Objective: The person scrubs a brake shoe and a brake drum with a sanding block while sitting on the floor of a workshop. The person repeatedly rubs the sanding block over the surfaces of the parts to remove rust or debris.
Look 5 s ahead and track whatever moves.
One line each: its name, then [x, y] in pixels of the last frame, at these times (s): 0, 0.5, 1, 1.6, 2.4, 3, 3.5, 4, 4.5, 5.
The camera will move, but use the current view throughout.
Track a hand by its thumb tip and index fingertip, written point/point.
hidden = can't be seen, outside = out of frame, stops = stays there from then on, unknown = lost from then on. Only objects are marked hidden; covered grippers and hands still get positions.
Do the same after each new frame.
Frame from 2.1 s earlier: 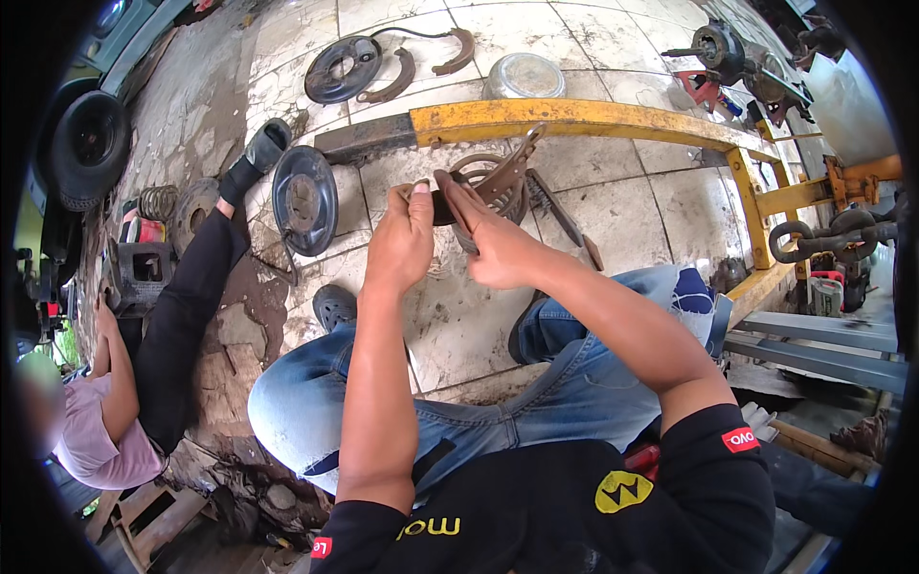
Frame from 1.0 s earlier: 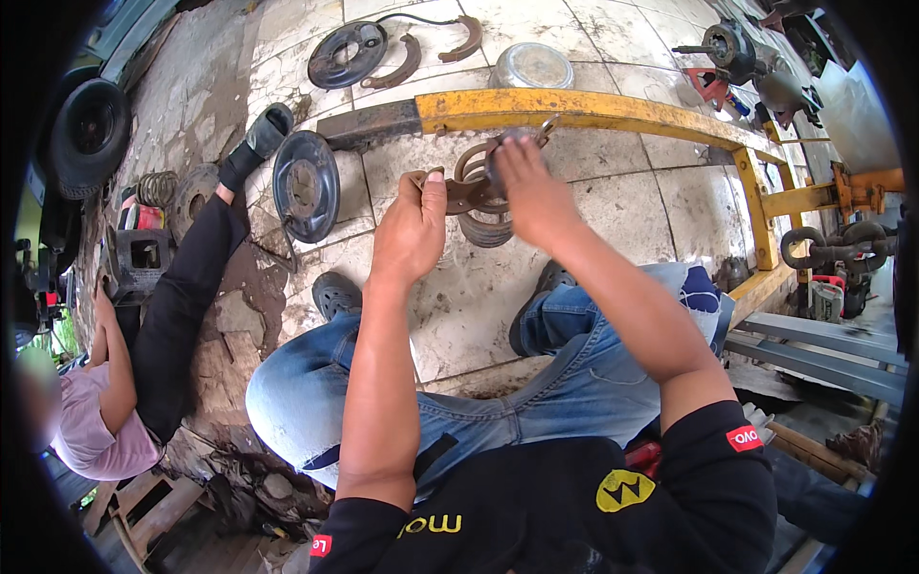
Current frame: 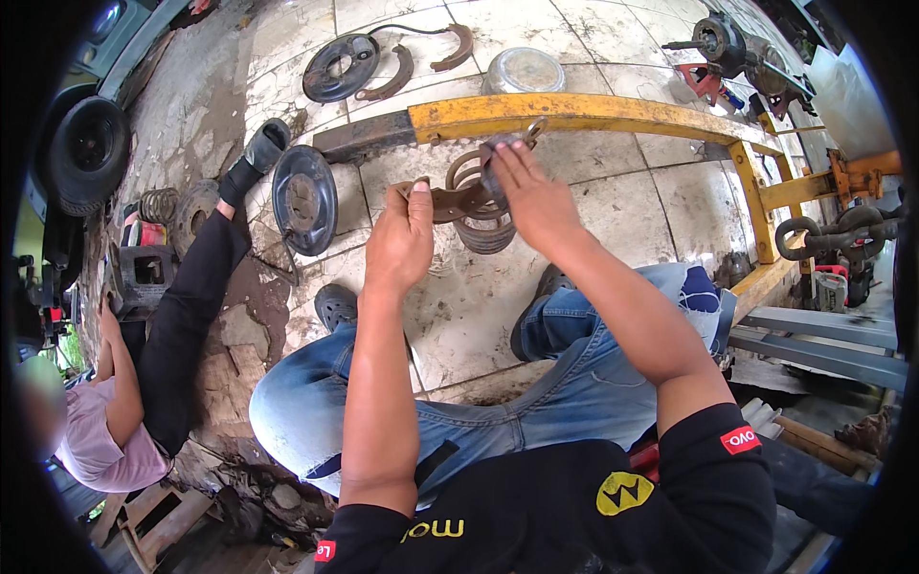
rusty curved brake shoe: [470, 201] [465, 203] [456, 205] [486, 184] [449, 209] [451, 205] [450, 207] [483, 189] [481, 185] [461, 196]
piece of sandpaper: [497, 162] [485, 178] [480, 193] [444, 180] [459, 183] [463, 176] [462, 177] [446, 184] [447, 181] [488, 170]
left hand: [419, 183]/[412, 192] [430, 187]/[420, 194] [421, 186]/[414, 191] [424, 183]/[417, 192] [419, 185]/[413, 194] [419, 183]/[414, 191] [418, 185]/[414, 193] [420, 181]/[411, 190] [432, 173]/[409, 182] [440, 178]/[412, 173]
right hand: [521, 204]/[495, 147] [493, 224]/[478, 176] [510, 214]/[487, 167] [474, 235]/[446, 178] [479, 244]/[459, 177] [474, 245]/[466, 180] [476, 238]/[467, 169] [462, 248]/[447, 186] [470, 239]/[457, 180] [506, 192]/[496, 162]

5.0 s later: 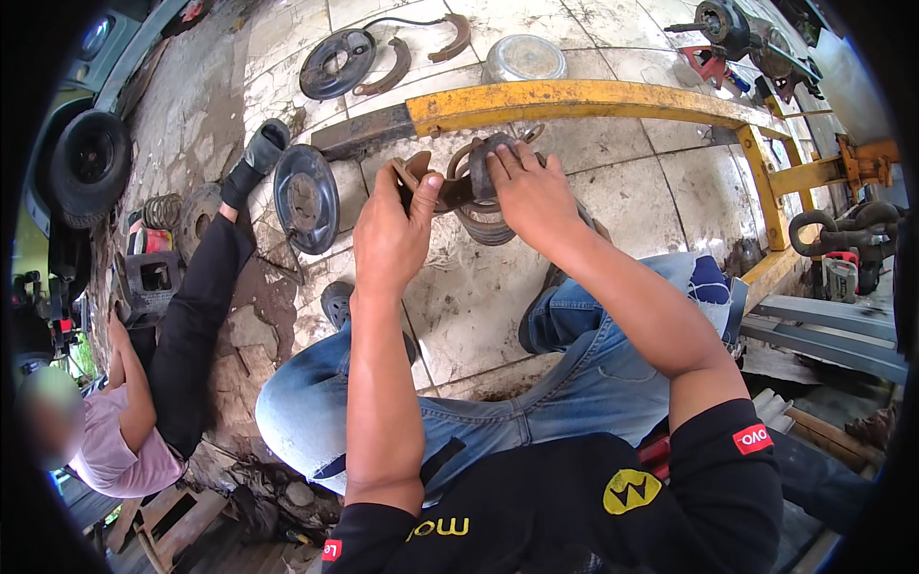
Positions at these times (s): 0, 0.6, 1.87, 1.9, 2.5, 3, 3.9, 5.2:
left hand: [437, 174]/[408, 170] [418, 175]/[398, 168] [432, 142]/[410, 140] [431, 140]/[409, 140] [428, 145]/[408, 142] [427, 143]/[405, 142] [434, 155]/[413, 148] [425, 188]/[406, 147]
right hand: [508, 184]/[496, 153] [490, 201]/[478, 166] [515, 211]/[495, 161] [516, 212]/[495, 162] [516, 198]/[498, 147] [512, 210]/[493, 162] [510, 200]/[497, 152] [509, 209]/[493, 159]

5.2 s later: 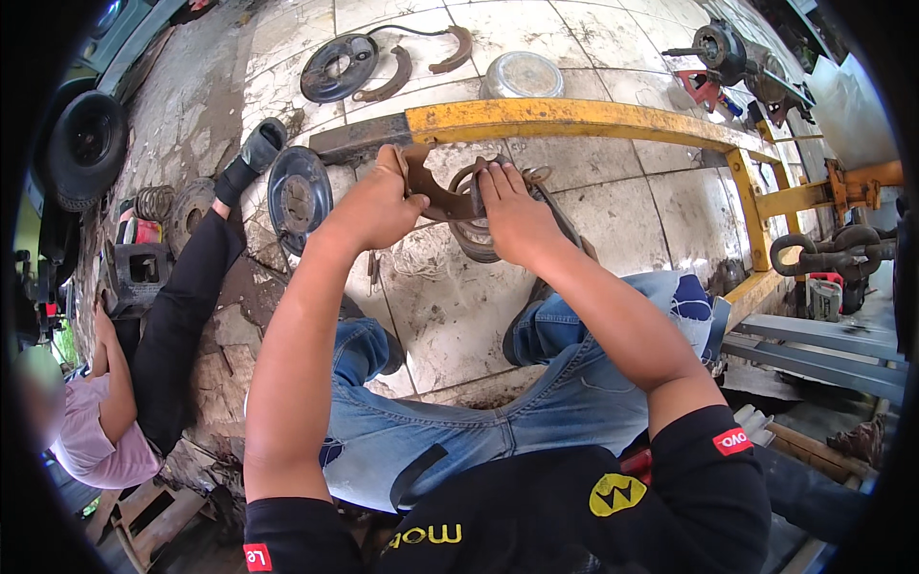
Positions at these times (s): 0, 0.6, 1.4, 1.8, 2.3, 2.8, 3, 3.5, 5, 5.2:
rusty curved brake shoe: [454, 205] [441, 206] [437, 203] [440, 207] [434, 201] [431, 200] [433, 199] [433, 202] [427, 199] [437, 204]
piece of sandpaper: [484, 181] [462, 193] [450, 187] [453, 184] [447, 179] [440, 176] [446, 176] [440, 178] [440, 170] [462, 190]
left hand: [425, 197]/[408, 155] [422, 208]/[406, 161] [419, 207]/[402, 161] [422, 211]/[405, 167] [411, 140]/[397, 160] [410, 141]/[406, 155] [414, 139]/[407, 154] [410, 141]/[403, 154] [409, 134]/[394, 154] [407, 133]/[398, 158]
right hand: [502, 222]/[490, 172] [490, 237]/[475, 183] [473, 243]/[454, 177] [479, 235]/[459, 169] [470, 236]/[451, 170] [457, 235]/[441, 158] [462, 235]/[447, 160] [461, 238]/[445, 166] [437, 249]/[442, 178] [487, 242]/[470, 183]

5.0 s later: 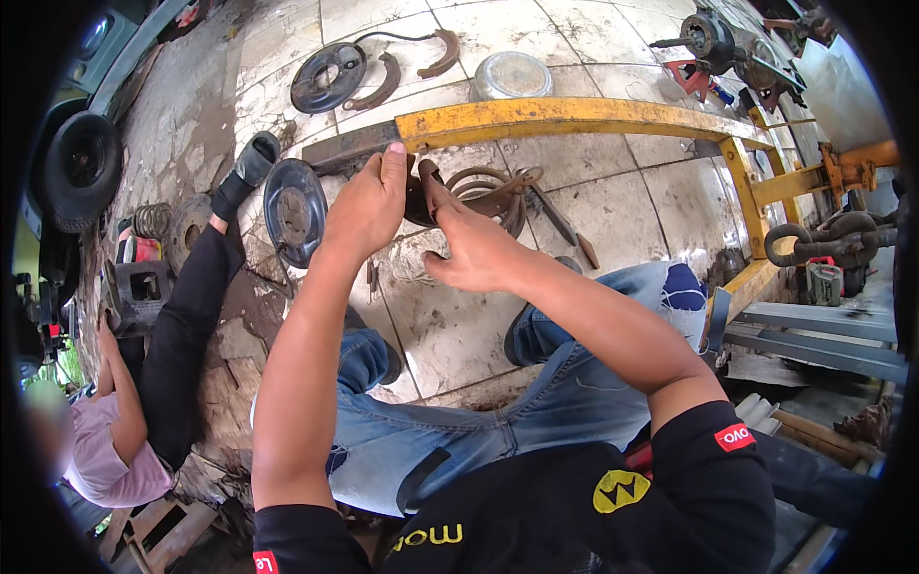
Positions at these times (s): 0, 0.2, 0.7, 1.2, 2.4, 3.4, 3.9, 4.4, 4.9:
rusty curved brake shoe: [418, 208] [428, 213] [442, 210] [437, 209] [435, 213] [441, 207] [453, 210] [458, 209] [443, 207]
piece of sandpaper: [429, 178] [453, 197] [469, 189] [463, 190] [440, 175] [467, 187] [487, 186] [496, 179] [465, 187]
left hand: [396, 145]/[383, 165] [393, 145]/[387, 169] [414, 142]/[397, 168] [411, 142]/[394, 163] [417, 147]/[402, 179] [421, 146]/[402, 175] [426, 148]/[405, 172] [431, 146]/[406, 170] [424, 145]/[400, 174]
right hand: [431, 257]/[431, 186] [481, 247]/[460, 189] [492, 235]/[477, 180] [479, 233]/[468, 184] [453, 234]/[437, 175] [492, 241]/[478, 189] [501, 226]/[495, 183] [509, 228]/[501, 183] [485, 242]/[474, 190]

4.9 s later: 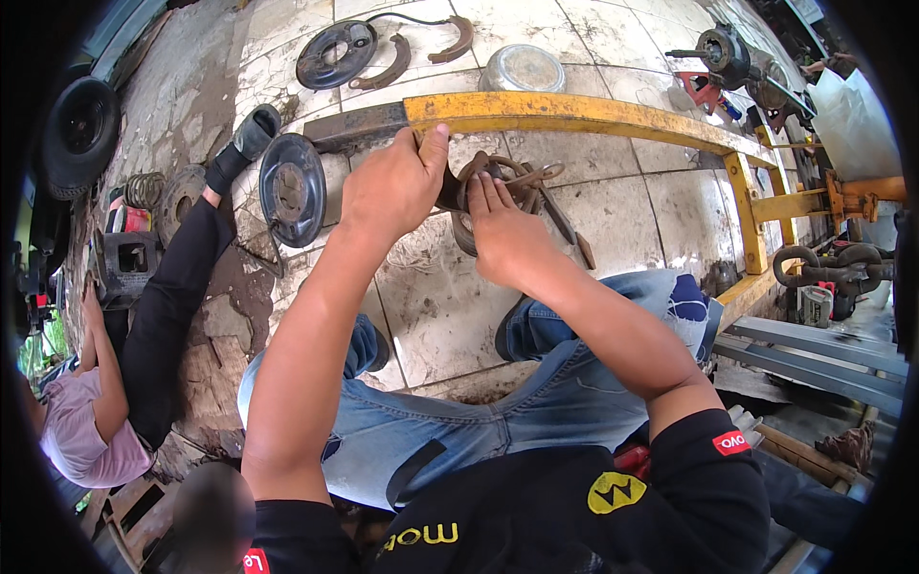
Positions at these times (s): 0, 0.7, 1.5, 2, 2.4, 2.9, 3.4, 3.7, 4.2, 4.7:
rusty curved brake shoe: [452, 194] [448, 194] [445, 195] [464, 196] [474, 197] [463, 196] [462, 203] [463, 201] [452, 160] [468, 181]
piece of sandpaper: [474, 175] [465, 169] [468, 170] [489, 172] [548, 141] [493, 161] [551, 145] [548, 151] [563, 135] [571, 129]
left hand: [441, 127]/[410, 155] [437, 128]/[406, 158] [429, 126]/[401, 157] [436, 127]/[404, 159] [440, 135]/[405, 167] [438, 141]/[402, 167] [422, 159]/[415, 178] [413, 153]/[437, 182] [449, 230]/[423, 185] [454, 256]/[446, 232]
right hand: [489, 233]/[482, 179] [473, 238]/[467, 171] [479, 233]/[468, 176] [506, 206]/[505, 170] [566, 152]/[562, 129] [502, 187]/[498, 165] [565, 133]/[556, 114] [565, 139]/[557, 123] [589, 121]/[578, 102] [601, 109]/[581, 99]

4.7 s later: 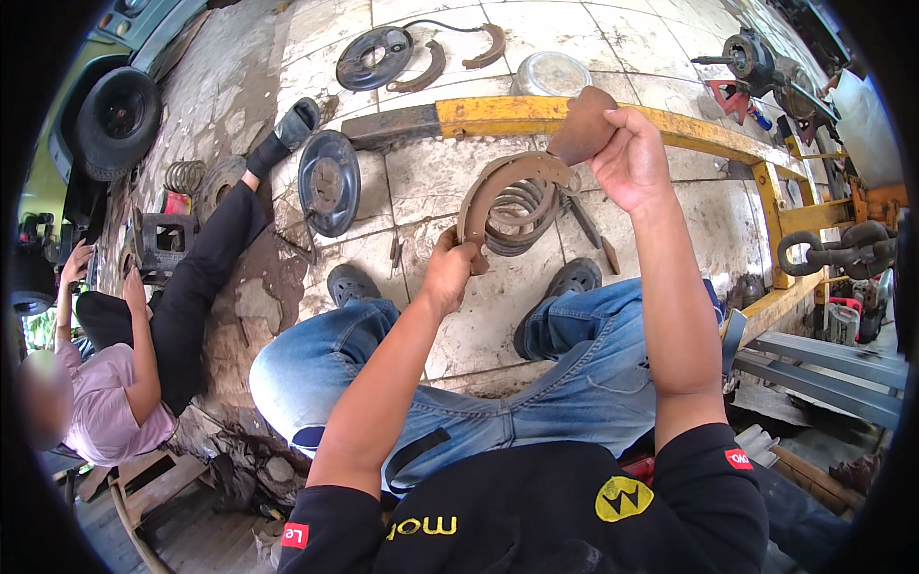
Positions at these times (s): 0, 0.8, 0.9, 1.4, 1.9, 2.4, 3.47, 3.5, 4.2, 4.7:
rusty curved brake shoe: [492, 178] [487, 190] [484, 187] [505, 167] [486, 182] [517, 162] [488, 184] [483, 192] [516, 162] [491, 185]
piece of sandpaper: [583, 126] [530, 141] [526, 140] [464, 177] [529, 135] [473, 168] [527, 137] [505, 146] [473, 167] [545, 140]
left hand: [475, 248]/[470, 226] [460, 228]/[486, 236] [460, 225]/[487, 232] [456, 221]/[485, 235] [454, 217]/[483, 243] [452, 218]/[473, 244] [453, 215]/[473, 241] [455, 214]/[475, 240] [450, 216]/[470, 236] [459, 216]/[467, 235]
right hand: [610, 107]/[592, 98] [518, 165]/[525, 141] [513, 163]/[522, 138] [458, 226]/[461, 180] [488, 174]/[512, 138] [460, 218]/[470, 166] [476, 194]/[495, 149] [476, 199]/[493, 154] [466, 212]/[482, 163] [504, 172]/[540, 140]

